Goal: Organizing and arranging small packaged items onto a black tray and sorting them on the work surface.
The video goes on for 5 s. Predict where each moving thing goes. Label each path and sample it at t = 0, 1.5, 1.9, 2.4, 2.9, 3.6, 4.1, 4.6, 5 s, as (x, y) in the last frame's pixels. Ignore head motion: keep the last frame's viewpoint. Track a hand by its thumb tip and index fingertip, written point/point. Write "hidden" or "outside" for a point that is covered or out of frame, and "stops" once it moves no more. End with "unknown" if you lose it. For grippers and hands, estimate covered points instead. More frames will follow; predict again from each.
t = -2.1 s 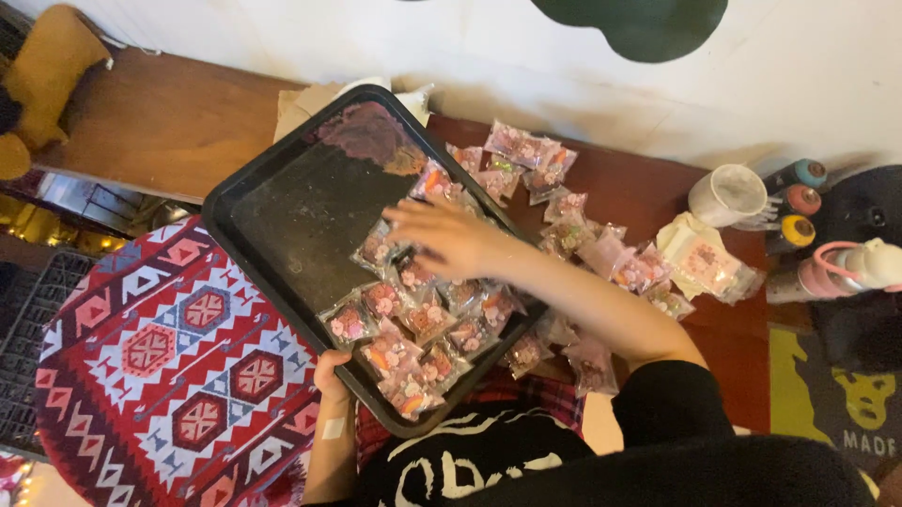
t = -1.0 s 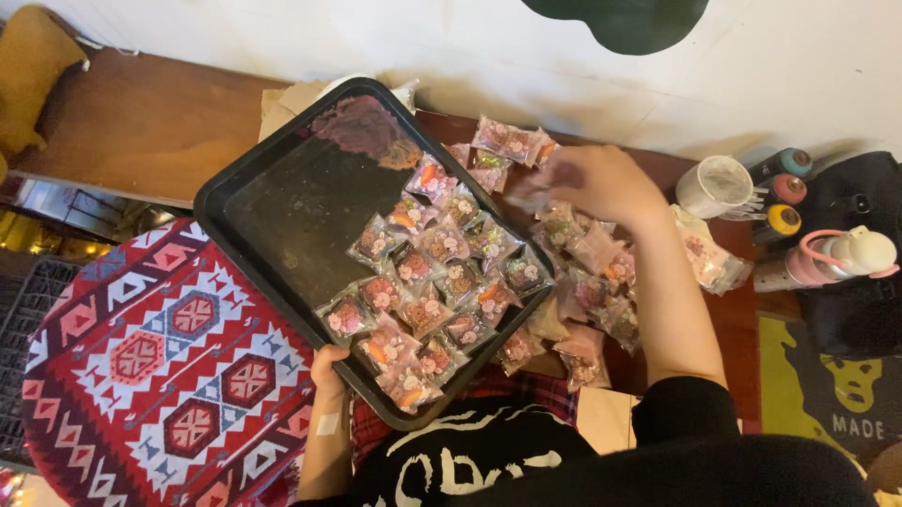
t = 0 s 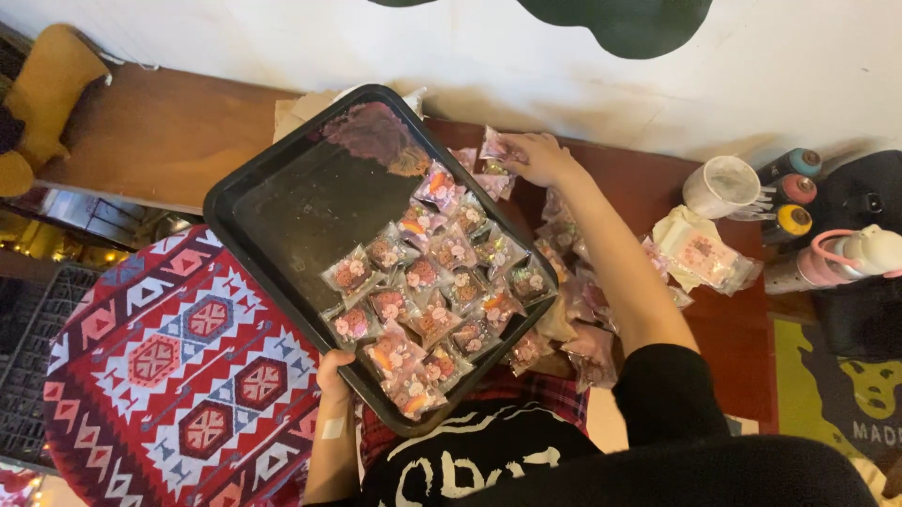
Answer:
black tray: (381, 256) (400, 269) (375, 273) (389, 266) (397, 265) (379, 271) (389, 267) stops
floral packet with dark red contents: (385, 252) (408, 260) (379, 258) (390, 255) (397, 256) (375, 260) (389, 260) stops
floral packet with brown contents: (348, 272) (374, 275) (348, 278) (356, 269) (363, 271) (344, 277) (356, 273) (360, 272) (364, 270)
pink floral packet: (500, 146) (340, 290) (316, 297) (324, 287) (331, 287) (313, 296) (323, 289) (326, 287) (330, 287)
pale pink floral packet: hidden (512, 163) (513, 162) (468, 151) (412, 186) (390, 182) (404, 180) (418, 178) (420, 178)
floral packet with green contents: hidden (498, 184) (498, 184) hidden hidden (516, 182) (390, 208) stops
pink packet with orange piece: (535, 169) (535, 169) (535, 169) (535, 169) (535, 169) (535, 169) (535, 169) (544, 158) (547, 154)
left hand: (342, 354)/(350, 334) (353, 357)/(360, 328) (338, 360)/(345, 332) (341, 349)/(354, 329) (345, 350)/(355, 338) (331, 357)/(342, 341) (338, 353)/(349, 330) (340, 352)/(350, 338) (340, 349)/(350, 353)
right hand: (504, 169)/(503, 137) (420, 227)/(402, 187) (511, 177)/(517, 151) (468, 173)/(463, 139) (435, 184)/(407, 178) (511, 179)/(508, 153) (382, 207)/(365, 189) (505, 136)/(512, 114) (535, 173)/(547, 145)

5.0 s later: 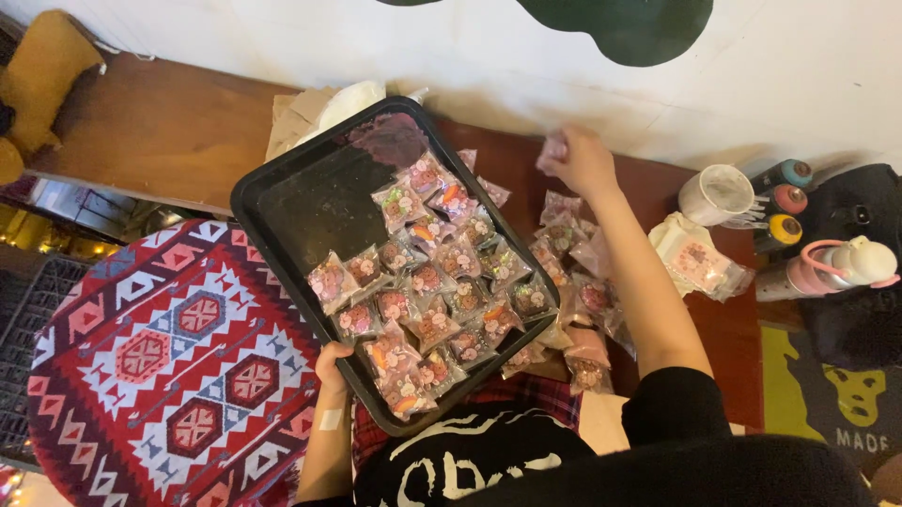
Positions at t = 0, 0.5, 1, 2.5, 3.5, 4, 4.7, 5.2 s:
black tray: (396, 263) (395, 263) (391, 263) (378, 261) (403, 262) (378, 259) (397, 262) (388, 256)
floral packet with dark red contents: (396, 255) (393, 255) (391, 254) (378, 252) (402, 255) (378, 253) (401, 258) (389, 251)
floral packet with brown contents: (365, 266) (367, 267) (361, 268) (345, 267) (370, 265) (347, 268) (369, 267) (358, 264)
pink floral packet: (331, 282) (333, 279) (328, 283) (313, 285) (336, 280) (315, 285) (333, 282) (325, 281)
pale pink floral packet: (424, 176) (427, 174) (418, 174) (397, 172) (435, 175) (404, 171) (413, 171) (420, 170)
floral packet with green contents: (399, 204) (396, 203) (394, 202) (373, 200) (408, 201) (378, 200) (408, 204) (392, 198)
pink packet with orange piece: (554, 154) (364, 227) (361, 225) (345, 223) (374, 220) (348, 224) (373, 221) (361, 220)
pink packet with orange and purple pieces: hidden hidden hidden (308, 242) (333, 235) (308, 243) (331, 236) (320, 238)
pink packet with orange piece: hidden hidden hidden (488, 192) (415, 140) (379, 138) (389, 135) (396, 133)
pink floral packet with red contents: (561, 208) (561, 208) (561, 208) (561, 208) (561, 208) (561, 205) (395, 152) (381, 157)
right hand: (539, 174)/(552, 146) (357, 236)/(362, 220) (469, 174)/(456, 152) (490, 199)/(499, 180) (437, 144)/(449, 127) (555, 212)/(566, 188) (387, 155)/(395, 126) (561, 231)/(563, 204)

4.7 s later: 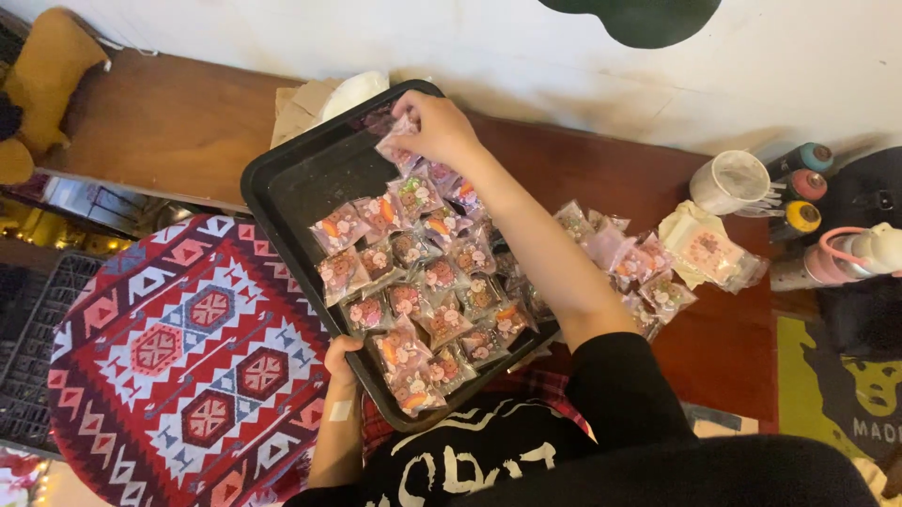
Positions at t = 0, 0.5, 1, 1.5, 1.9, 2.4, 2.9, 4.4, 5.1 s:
black tray: (404, 253) (396, 248) (413, 253) (412, 257) (413, 257) (401, 249) (401, 253) (410, 252) (425, 256)
floral packet with brown contents: (376, 259) (365, 256) (382, 256) (390, 256) (388, 257) (369, 255) (367, 256) (378, 255) (401, 255)
pink floral packet: (341, 275) (333, 273) (350, 272) (356, 271) (354, 272) (337, 271) (334, 275) (347, 272) (367, 270)
pale pink floral packet: (419, 161) (426, 160) (445, 165) (440, 163) (437, 160) (432, 158) (427, 162) (435, 164) (448, 162)
pink packet with orange piece: (379, 213) (367, 212) (385, 212) (389, 218) (387, 219) (368, 216) (364, 220) (374, 218) (400, 218)
pink packet with orange and purple pieces: (338, 228) (328, 231) (345, 229) (343, 229) (341, 231) (322, 230) (319, 235) (330, 237) (352, 231)
pink packet with orange piece: (394, 124) (401, 122) (423, 127) (433, 125) (426, 128) (408, 122) (400, 129) (412, 132) (426, 128)
pink floral packet with red contents: (399, 142) (386, 147) (405, 151) (395, 152) (387, 153) (378, 154) (372, 163) (385, 163) hidden
floral packet with olive contents: (571, 221) (573, 216) (511, 109) (369, 172) (351, 188) (345, 181) (340, 187) (357, 188) (384, 187)
pink packet with purple contents: (606, 246) (606, 246) (606, 246) (606, 246) (606, 246) (603, 242) (601, 237) (319, 208) (341, 196)
floral packet with dark red contents: hidden hidden hidden hidden hidden hidden hidden (609, 236) (377, 150)
left hand: (350, 338)/(361, 329) (349, 336)/(360, 326) (361, 334)/(375, 312) (365, 333)/(373, 323) (364, 335)/(375, 317) (350, 334)/(363, 313) (346, 336)/(361, 317) (359, 331)/(374, 321) (372, 333)/(384, 306)
right hand: (391, 145)/(399, 115) (571, 220)/(573, 193) (510, 117)/(527, 84) (369, 163)/(380, 143) (368, 191)/(366, 175) (535, 157)/(538, 128) (601, 239)/(604, 217) (605, 253)/(609, 222) (371, 174)/(364, 133)

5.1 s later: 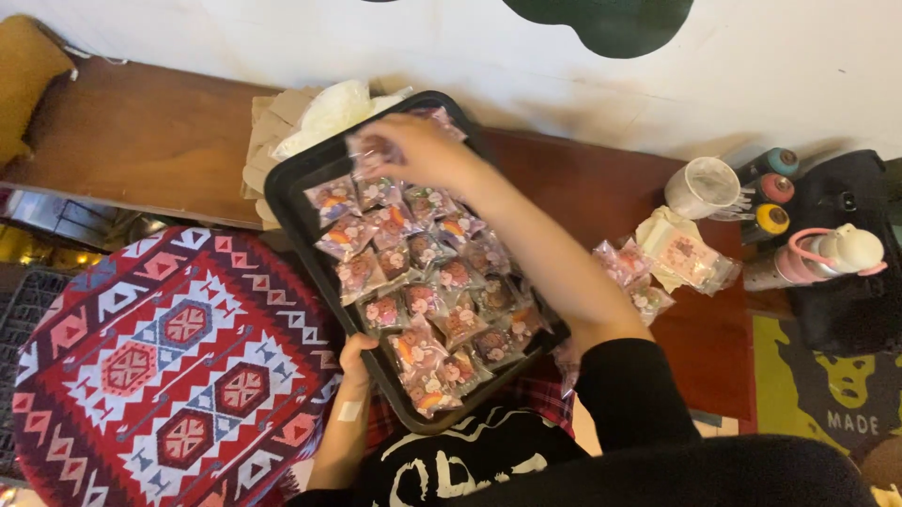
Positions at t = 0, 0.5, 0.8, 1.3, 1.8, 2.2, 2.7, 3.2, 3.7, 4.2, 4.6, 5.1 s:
black tray: (419, 259) (435, 259) (432, 255) (433, 259) (439, 258) (447, 262) (443, 264) (445, 268) (410, 237) (325, 238) (319, 252) (312, 256)
floral packet with brown contents: (395, 259) (397, 258) (393, 253) (395, 257) (398, 257) (406, 261) (408, 261) (407, 261) (359, 263) (301, 265) (287, 279) (281, 282)
pink floral packet: (361, 275) (365, 272) (361, 268) (362, 273) (366, 271) (372, 273) (374, 271) (373, 272) (339, 268) (273, 295) (260, 311) (253, 315)
pale pink floral packet: (439, 167) (449, 165) (456, 163) (461, 170) (465, 168) (477, 176) (460, 165) (443, 154) (425, 142) (340, 139) (316, 148) (308, 151)
floral packet with green contents: (417, 199) (433, 199) (427, 195) (429, 199) (435, 199) (444, 204) (445, 205) (444, 206) (399, 180) (317, 183) (297, 196) (289, 198)
pink packet with orange piece: (393, 223) (396, 221) (390, 217) (392, 222) (398, 219) (407, 222) (406, 225) (406, 226) (364, 208) (288, 223) (270, 239) (262, 241)
pink packet with orange and purple pieces: (345, 237) (350, 235) (346, 234) (348, 237) (353, 235) (362, 236) (363, 234) (362, 237) (319, 234) (245, 259) (233, 278) (223, 283)
pink packet with orange piece: (417, 134) (428, 130) (435, 128) (441, 135) (447, 132) (456, 133) (468, 133) (433, 121) (399, 108) (302, 108) (279, 121) (268, 121)
floral packet with olive contents: (378, 192) (382, 184) (375, 182) (378, 186) (383, 185) (395, 185) (396, 185) (395, 190) (335, 192) (259, 194) (242, 210) (230, 215)
pink packet with purple contents: (334, 201) (333, 207) (328, 208) (332, 211) (337, 208) (346, 208) (347, 208) (347, 210) (298, 210) (217, 238) (208, 256) (195, 263)
floral packet with dark red contents: (372, 154) (330, 175) (324, 178) (330, 181) (336, 178) (348, 177) (347, 178) (346, 181) (291, 180) (195, 208) (186, 231) (171, 234)
pink packet with orange piece: hidden hidden hidden hidden (609, 249) (450, 127) (379, 145) (380, 156) (320, 143) (221, 161) (205, 182) (190, 185)
left hand: (368, 338)/(379, 310) (369, 335)/(384, 312) (369, 332)/(386, 310) (368, 334)/(383, 313) (372, 334)/(384, 308) (376, 335)/(391, 306) (377, 335)/(393, 306) (377, 336)/(394, 314) (357, 332)/(368, 303) (313, 355)/(315, 311) (303, 373)/(303, 324) (299, 375)/(300, 329)
right hand: (366, 177)/(359, 138) (422, 169)/(416, 146) (600, 244)/(600, 218) (613, 275)/(598, 233) (612, 252)/(612, 237) (452, 137)/(445, 115) (385, 154)/(388, 144) (398, 149)/(405, 130) (585, 290)/(596, 250) (558, 316)/(571, 256) (565, 289)/(582, 221) (459, 308)/(459, 277)

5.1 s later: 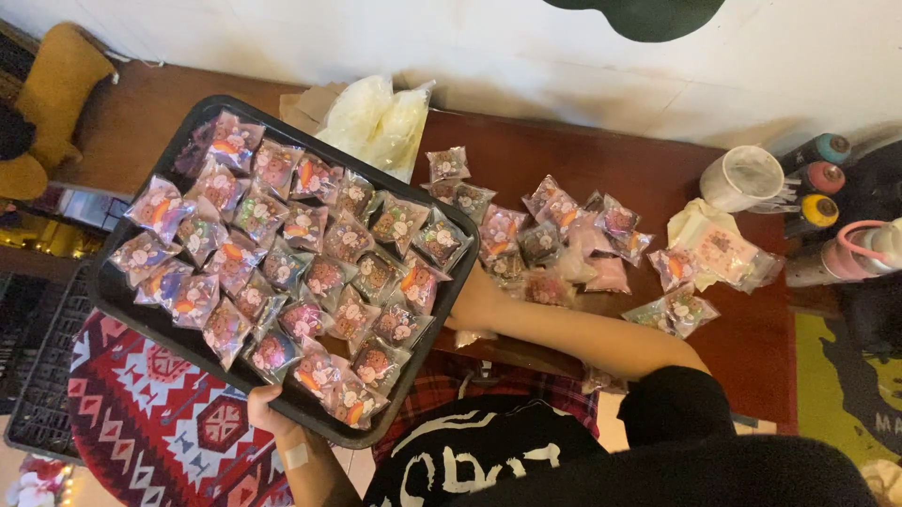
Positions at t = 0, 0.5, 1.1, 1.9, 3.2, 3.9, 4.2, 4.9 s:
black tray: (285, 270) (293, 267) (289, 287) (317, 292) (395, 298) stops
floral packet with brown contents: (254, 297) (265, 293) (273, 307) (295, 305) hidden hidden hidden hidden
pink floral packet: (225, 330) (239, 324) (242, 335) (263, 329) (330, 312) stops
pale pink floral packet: (276, 166) (294, 167) (308, 191) (340, 199) hidden hidden hidden hidden
floral packet with green contents: (259, 214) (276, 211) (288, 233) (317, 236) (398, 243) stops
pink packet with orange piece: (234, 258) (248, 253) (258, 269) (284, 270) (362, 265) hidden hidden hidden
pink packet with orange and purple pieces: (194, 300) (209, 292) (212, 303) (240, 296) (325, 277) stops
pink packet with orange piece: (234, 139) (254, 140) (272, 163) (309, 168) (409, 182) stops
floral packet with olive contents: (200, 234) (218, 229) (227, 245) (261, 240) (352, 233) stops
pink packet with purple contents: (163, 283) (178, 275) (180, 283) (211, 272) (309, 254) stops
floral packet with dark red contents: (141, 255) (158, 248) (165, 254) (204, 246) (309, 227) stops
pink packet with orange piece: (158, 207) (178, 201) (194, 213) (232, 209) (338, 200) stops
floral packet with brown contents: (596, 369) (596, 369) (596, 369) (596, 369) (576, 277) (387, 195) stops
left hand: (270, 388)/(274, 342) (280, 382)/(282, 333) (274, 396)/(275, 348) (288, 391)/(293, 348) (335, 369)/(344, 359) (327, 354)/(342, 356) (325, 356)/(333, 343) (334, 356)/(339, 347)
right hand: (433, 321)/(436, 288) (464, 286)/(455, 245) (422, 209)/(415, 175) (453, 222)/(449, 191) (557, 284)/(577, 250) (347, 205)/(349, 176) (416, 198)/(418, 162) (497, 220)/(503, 187)

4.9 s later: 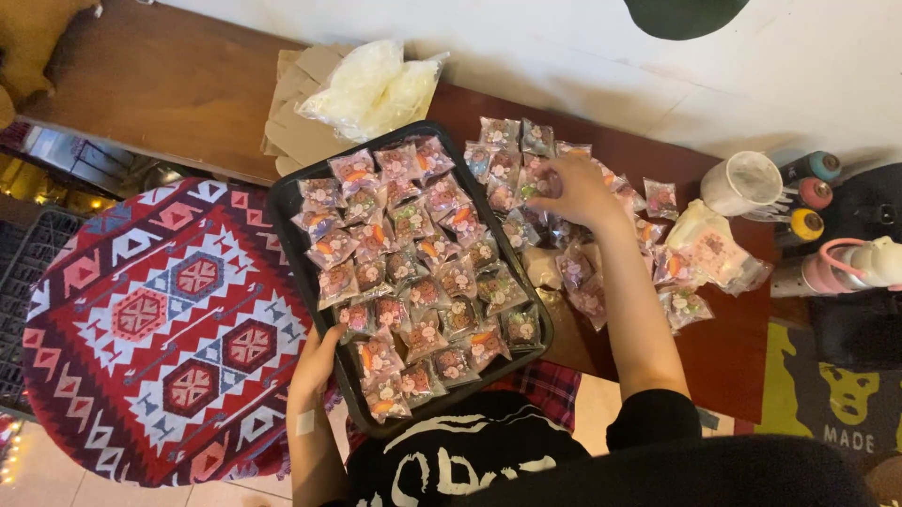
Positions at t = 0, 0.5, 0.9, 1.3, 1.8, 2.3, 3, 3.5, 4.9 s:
floral packet with green pieces: (536, 180) (495, 167) (354, 216) stops
floral packet with dark contents: (537, 138) (537, 138) (537, 138) (533, 132) (526, 123) (388, 203) stops
floral packet with blue contents: (478, 159) (478, 159) (478, 159) (478, 159) (478, 159) (478, 159) (465, 152) (427, 195) (428, 188)
right hand: (529, 206)/(539, 173) (488, 193)/(489, 159) (353, 237)/(348, 219) (495, 135)/(485, 108) (531, 131)/(514, 110) (402, 227)/(383, 207) (467, 154)/(465, 146) (430, 190)/(430, 178) (501, 209)/(505, 180)

